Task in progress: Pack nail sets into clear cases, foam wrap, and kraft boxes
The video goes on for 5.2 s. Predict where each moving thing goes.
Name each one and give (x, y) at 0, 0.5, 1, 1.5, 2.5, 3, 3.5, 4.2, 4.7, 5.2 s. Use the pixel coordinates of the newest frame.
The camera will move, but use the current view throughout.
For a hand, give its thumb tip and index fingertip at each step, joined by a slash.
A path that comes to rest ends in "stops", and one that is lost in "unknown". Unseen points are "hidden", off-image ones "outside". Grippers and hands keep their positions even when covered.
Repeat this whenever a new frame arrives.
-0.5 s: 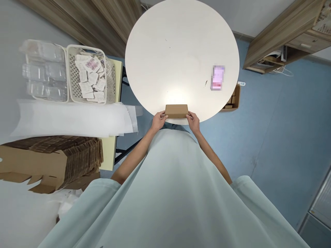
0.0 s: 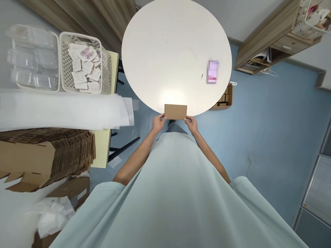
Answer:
small kraft box: (175, 112) (189, 126) (214, 132) (242, 130) (244, 91) (230, 85) (219, 86) (213, 87) stops
left hand: (170, 116)/(168, 115) (179, 134)/(176, 127) (207, 138)/(199, 131) (239, 134)/(227, 128) (245, 95)/(236, 93) (231, 91)/(228, 91) (222, 92)/(221, 90) (218, 92)/(216, 90) (219, 91)/(218, 90) (221, 93)/(219, 92)
right hand: (183, 116)/(185, 118) (199, 136)/(200, 132) (224, 144)/(222, 139) (253, 140)/(246, 138) (252, 90)/(253, 89) (232, 80)/(232, 81) (218, 83)/(218, 84) (212, 86)/(214, 84) (216, 84)/(217, 83) (222, 90)/(222, 87)

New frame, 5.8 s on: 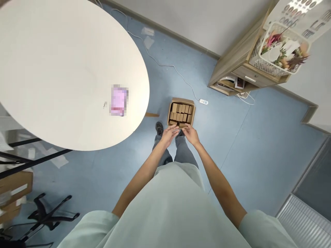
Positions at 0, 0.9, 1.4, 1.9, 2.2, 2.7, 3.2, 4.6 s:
left hand: (178, 127)/(176, 125) (75, 191)/(77, 180) outside outside outside outside outside unknown
right hand: (183, 128)/(183, 124) (102, 183)/(113, 177) outside/(2, 219) outside outside outside outside outside

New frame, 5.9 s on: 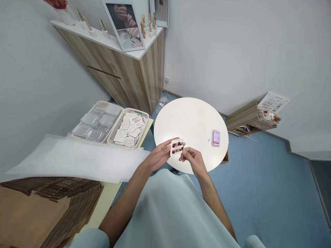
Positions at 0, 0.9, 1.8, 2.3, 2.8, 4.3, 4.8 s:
card of red press-on nails: (177, 147) (179, 146) (180, 149) (181, 149) (182, 152) (185, 152) (193, 151)
left hand: (173, 143)/(181, 138) (174, 145)/(172, 140) (182, 152)/(182, 141) (178, 147)/(174, 145) (178, 149)/(174, 148) (181, 147)/(179, 148) (190, 151)/(184, 144)
right hand: (182, 149)/(182, 155) (184, 151)/(185, 154) (181, 155)/(183, 154) (186, 152)/(186, 153) (186, 154)/(187, 155) (191, 156)/(189, 156) (197, 156)/(196, 149)

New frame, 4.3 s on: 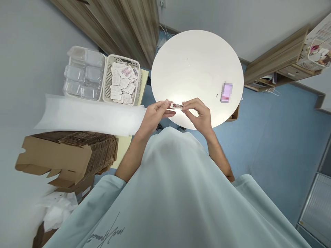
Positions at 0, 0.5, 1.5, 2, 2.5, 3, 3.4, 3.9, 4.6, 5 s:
card of red press-on nails: (177, 106) (185, 105) (170, 106) (168, 104) stops
clear hinged plastic case: hidden hidden hidden hidden hidden hidden hidden hidden (151, 96) (174, 105)
left hand: (172, 100)/(173, 103) (184, 105)/(178, 98) (167, 106)/(164, 102) (160, 105)/(161, 102) (131, 95)/(134, 92) (91, 87)/(82, 81) (83, 52)/(82, 55) (102, 56)/(91, 52) (150, 105)/(152, 86) (176, 112)/(178, 96)
right hand: (183, 110)/(182, 110) (193, 111)/(193, 103) (169, 105)/(173, 106) (170, 107)/(173, 105) (157, 99)/(160, 97) (122, 92)/(124, 90) (117, 89)/(121, 88) (121, 87)/(127, 87) (150, 99)/(156, 85) (177, 108)/(178, 95)

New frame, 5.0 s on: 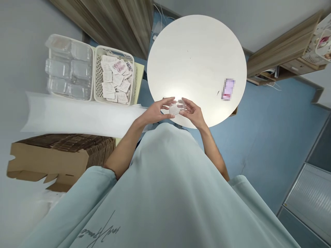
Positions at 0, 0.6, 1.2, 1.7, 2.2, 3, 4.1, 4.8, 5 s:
card of red press-on nails: (166, 101) (166, 101) (166, 101) (166, 101) (166, 101) (166, 101) (192, 103) (178, 115) (175, 114)
clear hinged plastic case: (175, 108) (182, 110) (176, 112) (169, 108) (162, 105) (137, 106) (174, 106) stops
left hand: (178, 117)/(178, 98) (186, 119)/(186, 106) (176, 119)/(178, 107) (165, 101)/(168, 106) (158, 100)/(161, 101) (130, 104)/(133, 103) (171, 106)/(172, 102) (174, 105)/(175, 100) (173, 105)/(175, 100)
right hand: (179, 112)/(179, 96) (186, 113)/(185, 99) (181, 118)/(180, 102) (178, 121)/(178, 113) (168, 120)/(171, 110) (166, 102)/(168, 98) (193, 104)/(197, 102) (180, 114)/(178, 111) (178, 113)/(177, 109)

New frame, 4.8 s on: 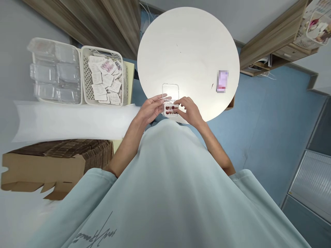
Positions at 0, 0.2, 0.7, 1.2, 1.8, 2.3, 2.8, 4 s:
card of red press-on nails: (172, 110) (169, 109) (168, 112) (169, 112) (168, 105) (169, 102) (169, 101) (159, 104)
clear hinged plastic case: (171, 101) (170, 100) (169, 103) (169, 103) (168, 104) (168, 101) (168, 100) (159, 104)
left hand: (167, 100)/(168, 95) (166, 99)/(167, 95) (164, 102)/(167, 98) (165, 106)/(167, 106) (164, 101)/(166, 99) (164, 99)/(168, 97) (164, 105)/(163, 96) (157, 109)/(157, 104)
right hand: (175, 108)/(172, 105) (172, 108)/(170, 105) (179, 87)/(178, 91) (178, 84)/(177, 89) (175, 111)/(173, 108) (174, 109)/(177, 107) (172, 105)/(174, 111) (164, 107)/(165, 110)

